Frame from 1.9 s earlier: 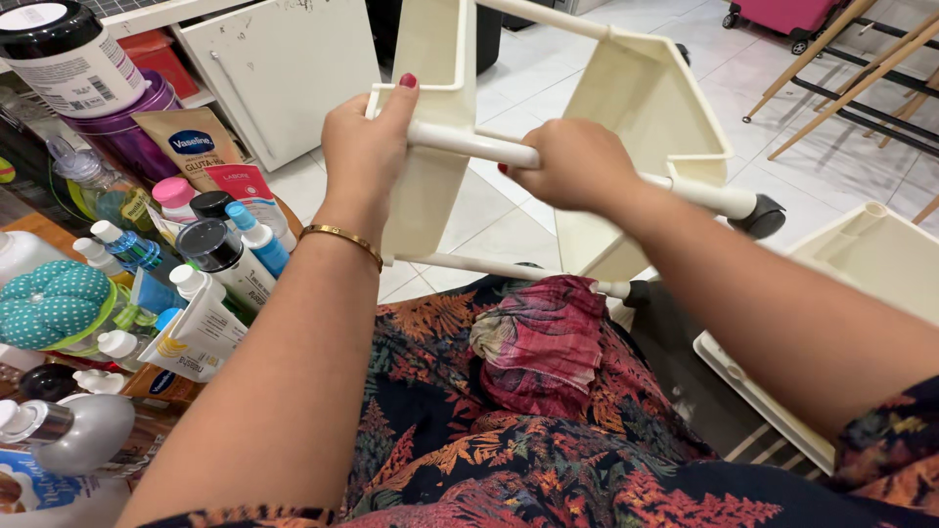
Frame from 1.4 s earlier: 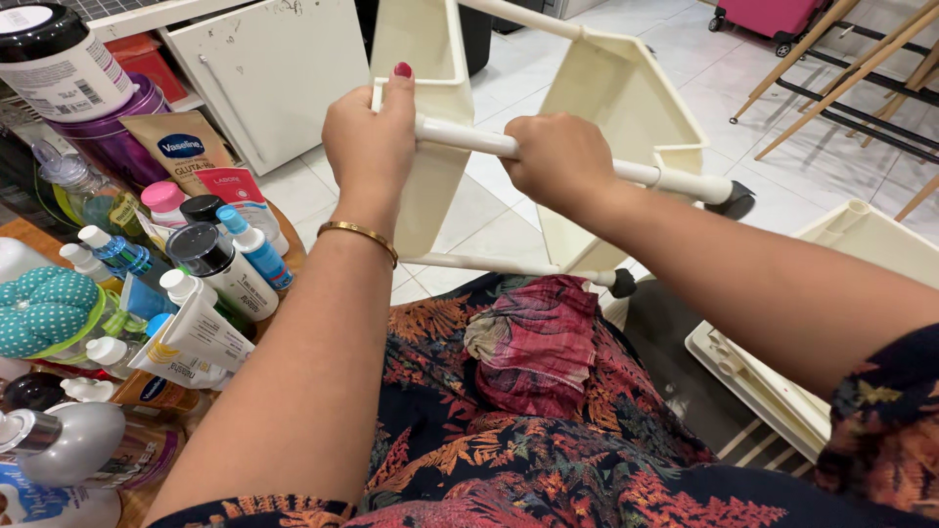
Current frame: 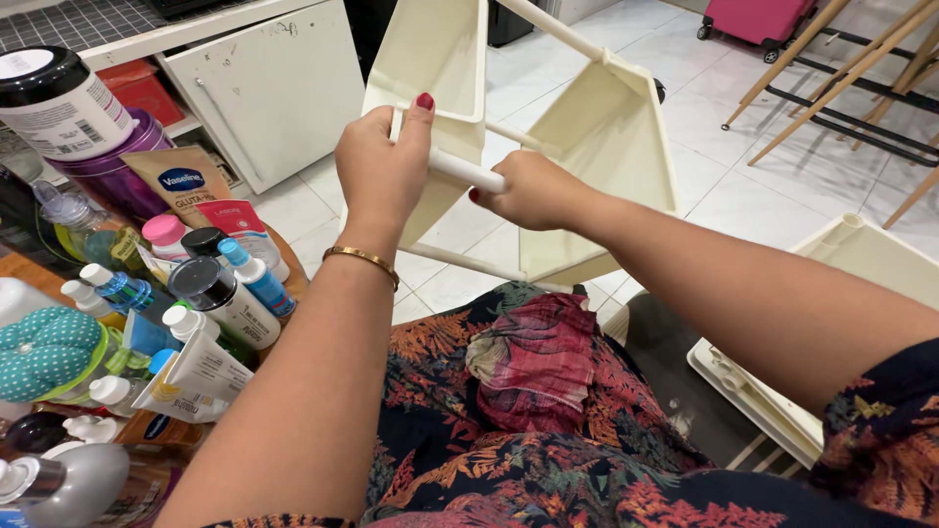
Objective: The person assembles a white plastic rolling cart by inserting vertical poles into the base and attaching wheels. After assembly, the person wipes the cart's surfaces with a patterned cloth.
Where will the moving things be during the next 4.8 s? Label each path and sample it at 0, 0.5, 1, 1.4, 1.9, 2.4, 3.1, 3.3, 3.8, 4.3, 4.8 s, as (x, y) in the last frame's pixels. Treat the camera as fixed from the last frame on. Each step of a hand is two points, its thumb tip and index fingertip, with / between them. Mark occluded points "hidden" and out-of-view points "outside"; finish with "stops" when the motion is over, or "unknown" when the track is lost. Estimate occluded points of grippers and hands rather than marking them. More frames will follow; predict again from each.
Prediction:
cream plastic tray: (428, 88) (430, 90) (415, 108) (438, 88) (453, 120) (434, 157) (392, 149) (387, 149) (370, 152) (392, 152) (376, 145)
cream cart base tray with wheels: (605, 169) (610, 156) (597, 146) (611, 163) (623, 193) (636, 210) (589, 192) (580, 188) (599, 189) (611, 177) (589, 178)
white plastic pole: (499, 183) (501, 186) (531, 216) (513, 212) (506, 277) (512, 343) (507, 324) (498, 308) (473, 306) (469, 301) (458, 291)
white plastic pole: (550, 25) (550, 17) (500, 28) (556, 21) (584, 40) (552, 61) (515, 37) (503, 45) (507, 96) (517, 109) (510, 109)
white plastic pole: (516, 136) (518, 131) (489, 141) (512, 128) (536, 126) (530, 118) (485, 78) (482, 64) (475, 19) (500, 16) (483, 9)
left hand: (426, 98)/(407, 154) (421, 100)/(402, 153) (398, 93)/(397, 142) (418, 100)/(417, 143) (442, 188)/(443, 186) (486, 154)/(463, 156) (450, 153)/(435, 155) (453, 164)/(426, 164) (322, 80)/(356, 96) (355, 78)/(360, 114) (328, 75)/(341, 114)
right hand: (475, 199)/(493, 203) (473, 210)/(495, 212) (491, 204)/(488, 200) (479, 228)/(489, 222) (474, 297)/(500, 294) (474, 366)/(497, 348) (504, 64)/(521, 55) (499, 67)/(522, 60) (466, 125)/(522, 129) (462, 145)/(493, 144) (457, 118)/(470, 114)

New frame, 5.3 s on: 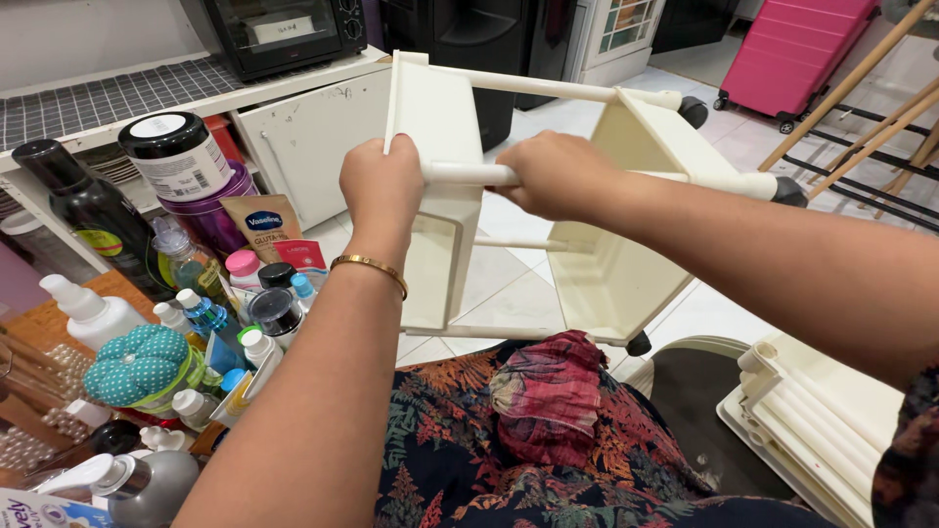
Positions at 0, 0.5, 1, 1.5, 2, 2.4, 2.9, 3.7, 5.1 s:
cream plastic tray: (436, 194) (435, 121) (439, 174) (452, 203) (459, 214) (458, 198) (449, 204) (515, 205) hidden
cream cart base tray with wheels: (631, 235) (564, 251) (571, 246) (561, 251) (550, 263) (544, 278) (518, 314) (539, 277) (539, 277)
white plastic pole: (491, 333) (446, 308) (468, 308) (481, 298) (478, 303) (470, 303) (461, 305) (445, 307) (445, 307)
white plastic pole: (543, 177) (534, 208) (544, 225) (539, 244) (534, 251) (547, 269) (569, 309) (578, 308) (578, 308)
white plastic pole: (536, 87) (555, 101) (552, 146) (567, 190) (570, 207) (568, 212) (574, 261) hidden (555, 258)
left hand: (400, 141)/(405, 174) (438, 112)/(435, 130) (466, 149)/(455, 178) (504, 180)/(492, 196) (506, 181)/(494, 197) (489, 167)/(479, 183) (494, 191)/(481, 208) (580, 237)/(566, 245) (537, 284)/(514, 236)
right hand: (498, 193)/(503, 188) (496, 217)/(513, 221) (511, 221)/(519, 226) (522, 248)/(525, 255) (512, 259)/(519, 265) (523, 265)/(526, 270) (548, 305)/(567, 315) (603, 209)/(616, 234) unknown

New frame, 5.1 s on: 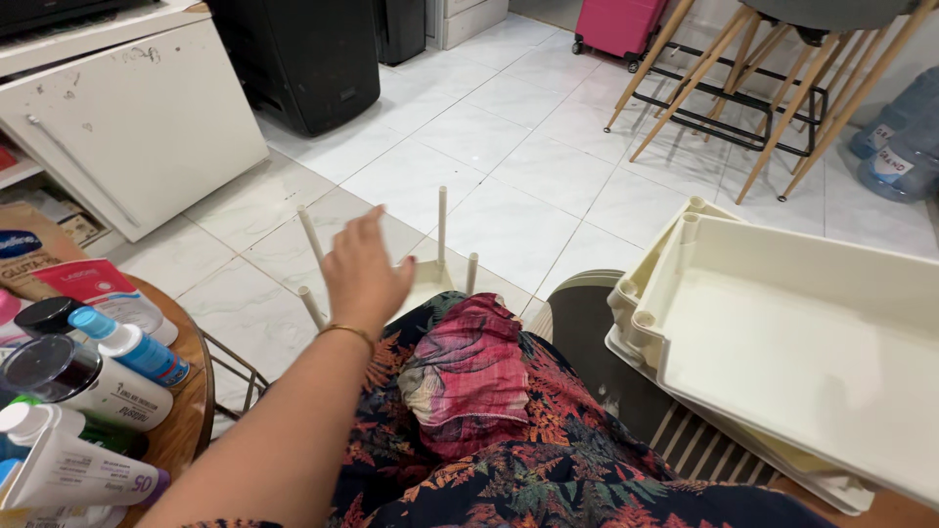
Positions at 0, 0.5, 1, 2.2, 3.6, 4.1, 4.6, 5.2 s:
cream cart base tray with wheels: (418, 286) (372, 293) (379, 291) (334, 249) (438, 301) (409, 345) (408, 354) (380, 379)
white plastic pole: (312, 308) (290, 311) (313, 319) (395, 180) (428, 131) (381, 154) (406, 171) (396, 170)
white plastic pole: (471, 274) (471, 274) (471, 274) (446, 196) (590, 159) (557, 157) (561, 154) (542, 158)
white plastic pole: (442, 227) (442, 227) (442, 227) (397, 160) (500, 117) (456, 122) (457, 90) hidden
left hand: (411, 263)/(376, 212) (327, 298)/(281, 280) (337, 315)/(301, 304) (404, 179)/(393, 181) (443, 260)/(407, 271) (428, 297)/(390, 311) (441, 302)/(400, 313) (430, 292)/(392, 300)

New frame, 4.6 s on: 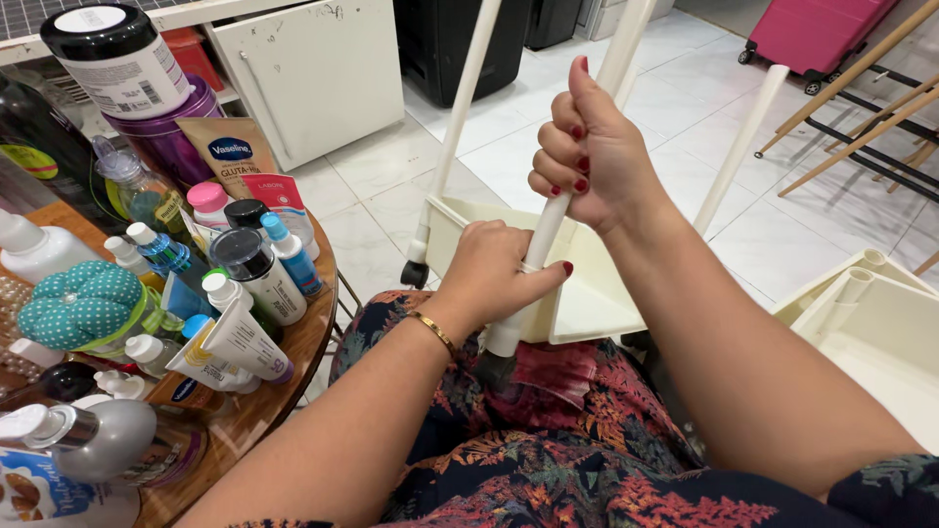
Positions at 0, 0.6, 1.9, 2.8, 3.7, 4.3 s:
white plastic pole: (584, 139) (570, 142) (571, 175) (575, 173) (573, 167) (576, 155)
white plastic pole: (741, 150) (730, 144) (696, 135) (726, 142) (723, 136) (719, 140)
left hand: (566, 271)/(522, 274) (563, 257)/(523, 258) (582, 272)/(541, 275) (579, 267)/(542, 273) (588, 259)/(551, 264) (588, 257)/(549, 261)
right hand: (595, 57)/(592, 134) (573, 57)/(575, 113) (573, 96)/(567, 146) (641, 77)/(579, 146) (637, 65)/(586, 130) (629, 62)/(577, 125)

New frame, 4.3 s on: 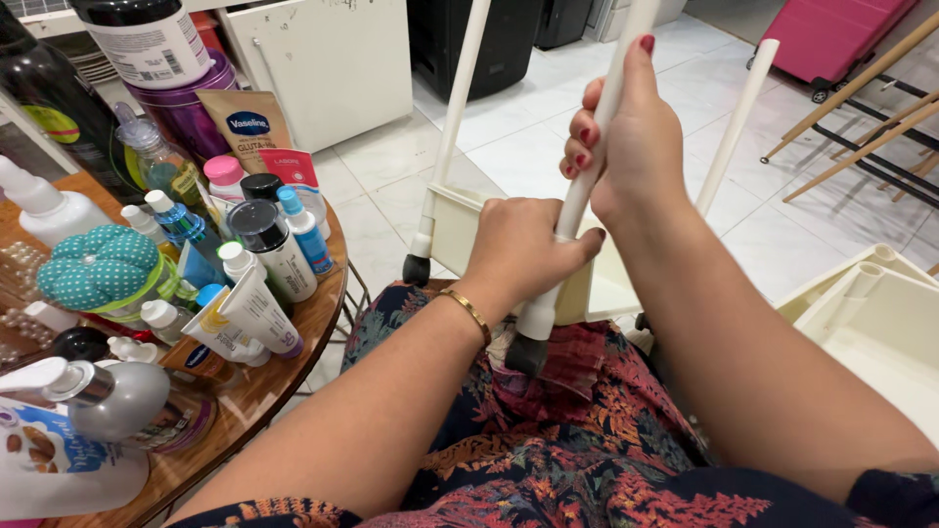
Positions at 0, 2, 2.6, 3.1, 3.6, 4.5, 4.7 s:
cream cart base tray with wheels: (572, 271) (561, 269) (545, 267) (578, 263) stops
white plastic pole: (606, 110) (893, 387) stops
white plastic pole: (737, 125) (720, 144) (759, 149) (692, 129) (694, 156) (680, 149) (675, 146)
white plastic pole: hidden (597, 141) (665, 130) (827, 150) (831, 152) (829, 132) (838, 122)
left hand: (600, 239)/(559, 245) (515, 222)/(478, 237) (466, 194)/(450, 210) (636, 248)/(607, 246) (653, 288)/(616, 274) (649, 281)/(619, 272) (649, 279)/(617, 272)
right hand: (650, 39)/(594, 104) (881, 236)/(906, 224) (719, 156)/(718, 203) (664, 96)/(663, 160) (699, 87)/(681, 155) (729, 79)/(675, 160) (700, 105)/(670, 149)

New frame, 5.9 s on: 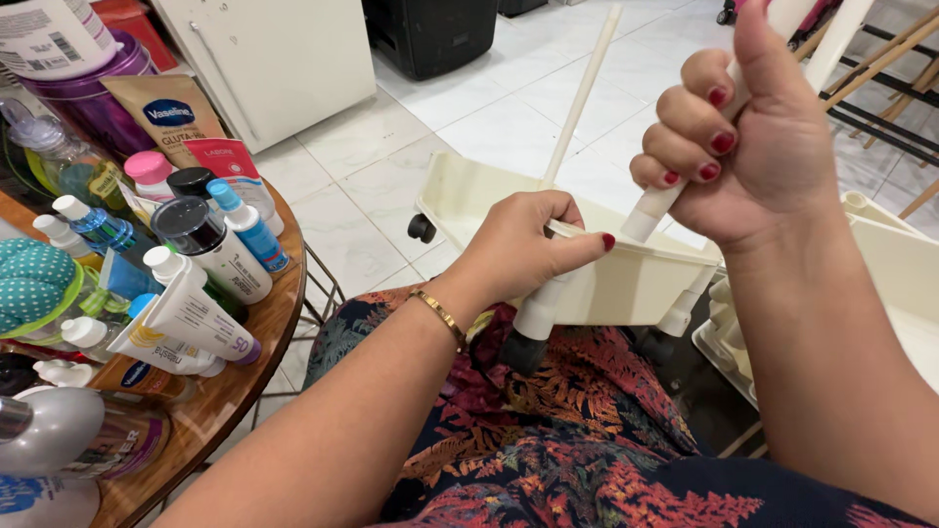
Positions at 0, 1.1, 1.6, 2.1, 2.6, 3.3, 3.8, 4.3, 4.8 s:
cream cart base tray with wheels: (565, 249) (567, 254) (502, 250) (506, 231) stops
white plastic pole: (719, 110) (893, 340) stops
white plastic pole: (833, 44) (758, 127) (645, 119) (672, 128) (655, 119) (660, 119) (654, 123) (651, 131) (651, 134)
left hand: (606, 246)/(572, 248) (531, 204)/(506, 230) (439, 171)/(407, 157) (622, 274)/(574, 271) (621, 270)/(575, 269) (632, 262)/(586, 259) stops
right hand: (765, 8)/(739, 118) (882, 230)/(908, 224) (647, 66)/(641, 141) (665, 73)/(653, 123) (649, 60)/(639, 121) (695, 36)/(663, 121) (731, 45)/(661, 143) (696, 60)/(644, 148) (641, 80)/(633, 140)

